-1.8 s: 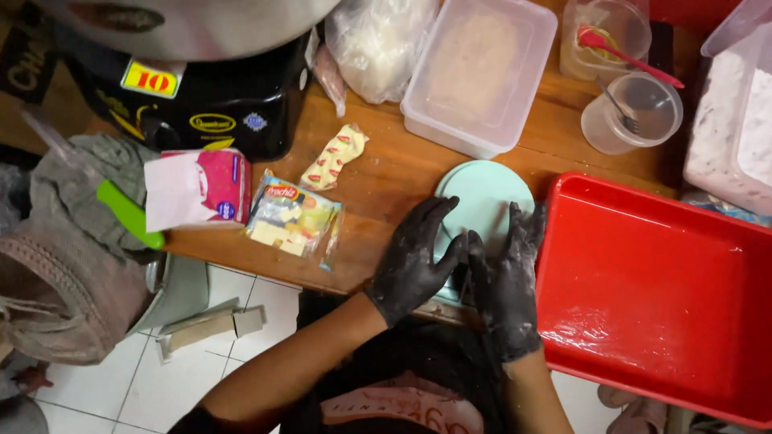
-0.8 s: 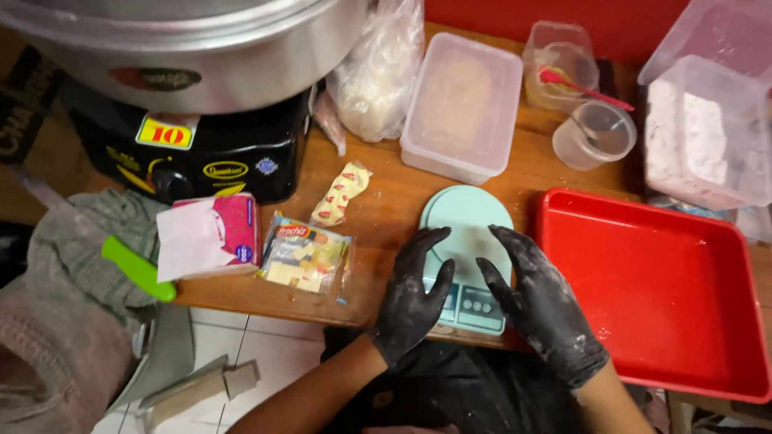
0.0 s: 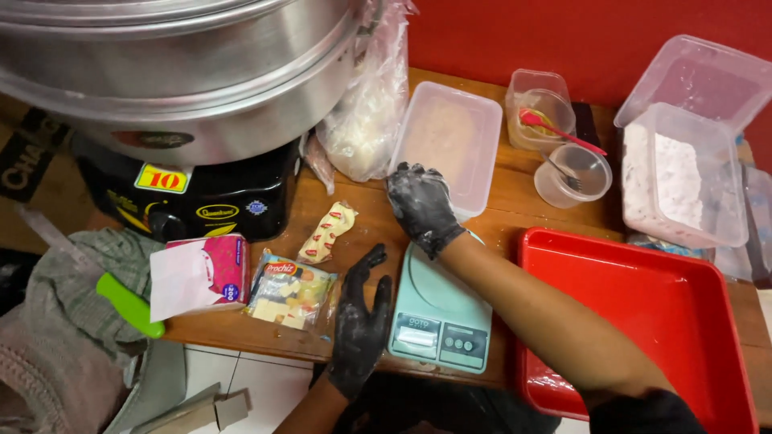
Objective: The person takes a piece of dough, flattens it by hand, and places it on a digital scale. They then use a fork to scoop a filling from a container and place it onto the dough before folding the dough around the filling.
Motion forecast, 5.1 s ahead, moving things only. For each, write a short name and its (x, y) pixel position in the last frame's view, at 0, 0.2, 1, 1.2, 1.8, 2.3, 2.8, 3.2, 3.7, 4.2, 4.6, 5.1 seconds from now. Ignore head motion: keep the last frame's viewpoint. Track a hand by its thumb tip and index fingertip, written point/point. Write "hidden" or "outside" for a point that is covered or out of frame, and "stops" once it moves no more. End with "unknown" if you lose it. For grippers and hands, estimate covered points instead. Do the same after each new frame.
clear plastic lid: (448, 147) (448, 146) (531, 93) (539, 81) (510, 31) (521, 38) (526, 29) (495, 34) (483, 66) (464, 39) stops
clear container of filling: (445, 152) (445, 152) (445, 152) (445, 152) (445, 152) (454, 136) (465, 144) (465, 157) (473, 160) (461, 134) stops
large plastic bag of dough wrappers: (365, 115) (365, 115) (365, 115) (365, 115) (365, 115) (365, 115) (365, 115) (365, 115) (365, 115) (360, 127) (369, 116) (374, 144)
left hand: (384, 279)/(379, 252) (381, 274)/(375, 244) (432, 218)/(425, 187) (443, 215)/(435, 184) (425, 197)/(416, 207) (437, 180)/(394, 176) (414, 183)/(390, 160) (400, 167)/(395, 146) (417, 165)/(408, 149) (402, 158)/(393, 141) (380, 161)/(386, 130) (359, 147)/(350, 125)
right hand: (379, 192)/(396, 181) (395, 183)/(403, 166) (546, 135)/(548, 126) (568, 107)/(571, 109) (615, 17)/(588, 10) (614, 20)/(598, 15) (619, 15)/(601, 19) (564, 32)/(557, 34) (542, 77)/(549, 73) (367, 98)/(353, 84) (399, 160)/(392, 148) (359, 114)/(361, 77)

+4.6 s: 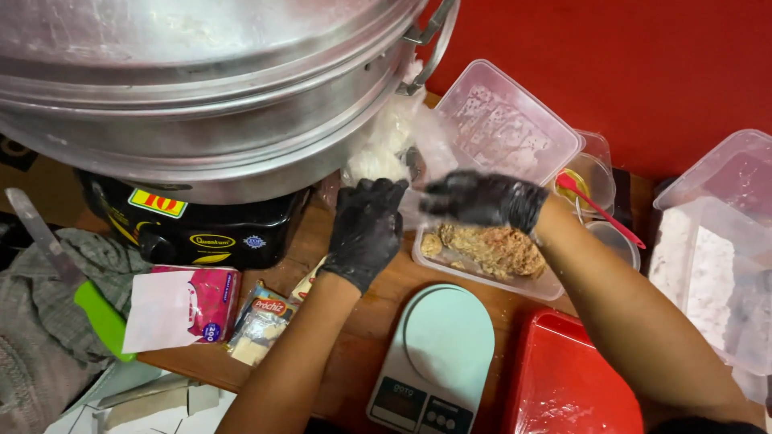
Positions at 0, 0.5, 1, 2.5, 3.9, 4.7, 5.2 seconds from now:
large plastic bag of dough wrappers: (392, 154) (393, 176) (399, 169) (406, 181) (404, 190) (421, 155) (397, 151)
plastic packet of round dough wrappers: hidden hidden hidden (405, 116) hidden (490, 116) (456, 195)
left hand: (395, 214)/(407, 184) (375, 198)/(370, 174) (396, 196)/(357, 153) (398, 209)/(403, 175) (408, 217)/(411, 171) (426, 167)/(393, 147) (405, 240)/(418, 225)
right hand: (415, 215)/(410, 199) (383, 138)/(393, 98) (383, 157)/(389, 117) (433, 143)/(409, 140) (410, 126)/(402, 109) (480, 139)/(485, 99) (475, 208)/(498, 160)

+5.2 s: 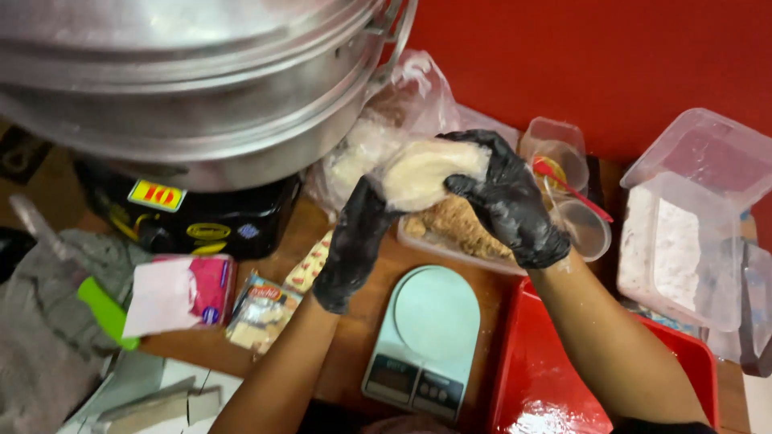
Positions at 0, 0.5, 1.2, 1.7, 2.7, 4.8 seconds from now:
plastic packet of round dough wrappers: (427, 171) (354, 287) (345, 304) (342, 305) (331, 303) (337, 310)
left hand: (384, 217)/(395, 203) (334, 307)/(336, 278) (357, 323)/(335, 308) (311, 314)/(308, 322) (281, 278)/(276, 283) unknown
right hand: (444, 180)/(461, 137) (369, 297)/(367, 233) (381, 330)/(386, 317) (360, 312)/(361, 285) (350, 311)/(349, 291) outside

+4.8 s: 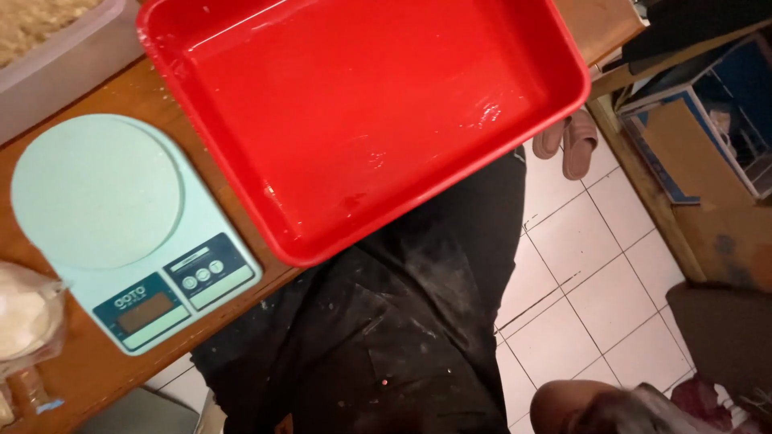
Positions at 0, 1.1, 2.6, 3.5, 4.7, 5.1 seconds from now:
thin piece of dough: hidden (393, 194) (212, 203) (129, 243) (188, 74) (132, 122)

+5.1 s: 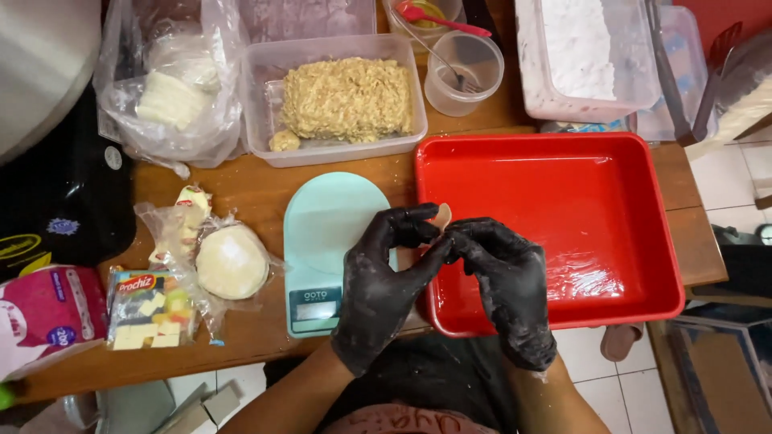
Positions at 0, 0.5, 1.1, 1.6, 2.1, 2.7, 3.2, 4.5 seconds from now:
thin piece of dough: (440, 218) (421, 230) (359, 217) (317, 234) (364, 216) (470, 194) (518, 181) (535, 184)
left hand: (447, 241)/(431, 209) (417, 240)/(410, 211) (336, 239)/(328, 218) (303, 240)/(304, 228) (338, 219)/(334, 211) (452, 183)/(449, 179) (500, 171)/(502, 161) (528, 170)/(525, 160)
right hand: (452, 238)/(459, 228) (434, 232)/(438, 224) (375, 214)/(381, 203) (333, 233)/(339, 204) (401, 204)/(400, 189) (474, 186)/(480, 176) (541, 188)/(530, 171) (537, 193)/(528, 171)

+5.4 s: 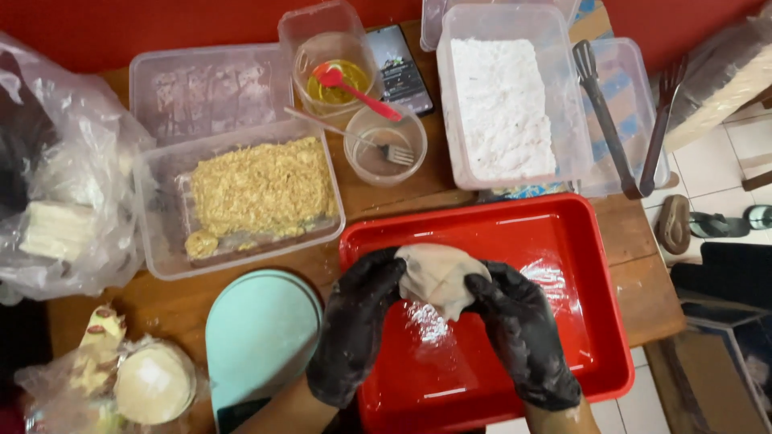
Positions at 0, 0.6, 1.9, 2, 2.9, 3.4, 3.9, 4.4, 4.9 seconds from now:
thin piece of dough: (440, 277) (324, 324) (305, 394) (288, 411) (279, 372) (272, 372) (258, 373) (229, 357) (176, 372)
left hand: (399, 270)/(401, 253) (253, 328)/(261, 304) outside/(247, 357) outside/(269, 359) (243, 362)/(247, 352) (235, 374)/(239, 367) (230, 368)/(233, 364) (124, 368)/(124, 354) (25, 416)/(28, 398)
right hand: (469, 282)/(462, 268) (358, 308)/(353, 294) (328, 358)/(310, 350) (316, 360)/(301, 355) (301, 347)/(304, 320) (293, 344)/(296, 323) (289, 353)/(288, 332) (292, 314)/(300, 291) (289, 326)/(286, 286)

